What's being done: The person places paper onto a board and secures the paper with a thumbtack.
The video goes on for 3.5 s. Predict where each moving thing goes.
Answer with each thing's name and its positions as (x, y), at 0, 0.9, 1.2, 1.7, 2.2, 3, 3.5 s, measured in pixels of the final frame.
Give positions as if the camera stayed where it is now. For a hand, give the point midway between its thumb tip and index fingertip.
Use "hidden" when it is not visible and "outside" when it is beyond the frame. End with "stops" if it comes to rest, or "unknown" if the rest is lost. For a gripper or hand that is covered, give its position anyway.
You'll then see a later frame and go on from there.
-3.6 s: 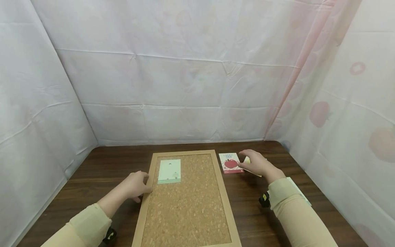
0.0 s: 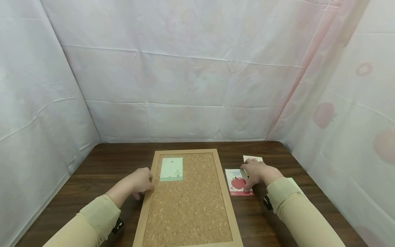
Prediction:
pink apple paper card: (239, 183) (238, 182) (237, 182) (240, 178) (241, 175) (239, 160) (239, 157)
right hand: (242, 181) (241, 182) (241, 179) (247, 173) (247, 173) (249, 163) (247, 159)

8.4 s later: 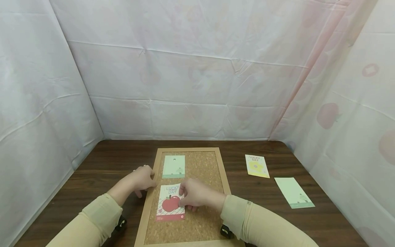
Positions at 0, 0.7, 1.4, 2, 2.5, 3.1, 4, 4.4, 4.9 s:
left hand: (152, 186) (151, 186) (151, 186) (151, 186) (151, 186) (153, 185) (150, 152) (141, 151) (129, 156)
right hand: (179, 204) (178, 203) (178, 198) (180, 203) (181, 208) (182, 212) stops

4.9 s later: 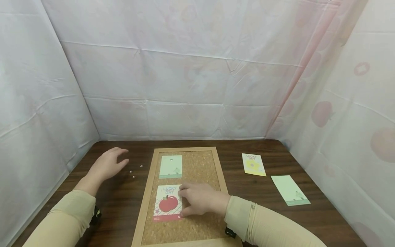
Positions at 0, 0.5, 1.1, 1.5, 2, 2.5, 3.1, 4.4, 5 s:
small metal thumbtack: (130, 172) (130, 172) (131, 171) (132, 171) (131, 170) (130, 168) hidden hidden (121, 173)
left hand: (125, 157) (126, 169) (127, 173) (127, 174) (127, 173) (124, 169) (119, 174) (120, 169) (118, 176)

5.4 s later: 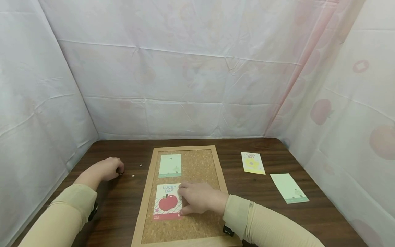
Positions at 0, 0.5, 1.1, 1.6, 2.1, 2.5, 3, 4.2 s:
small metal thumbtack: (119, 173) (120, 172) (121, 172) (134, 165) (145, 163) (152, 161) (155, 162) (164, 177)
left hand: (115, 176) (115, 177) (118, 175) (131, 168) (142, 165) (149, 163) (152, 165) (161, 179)

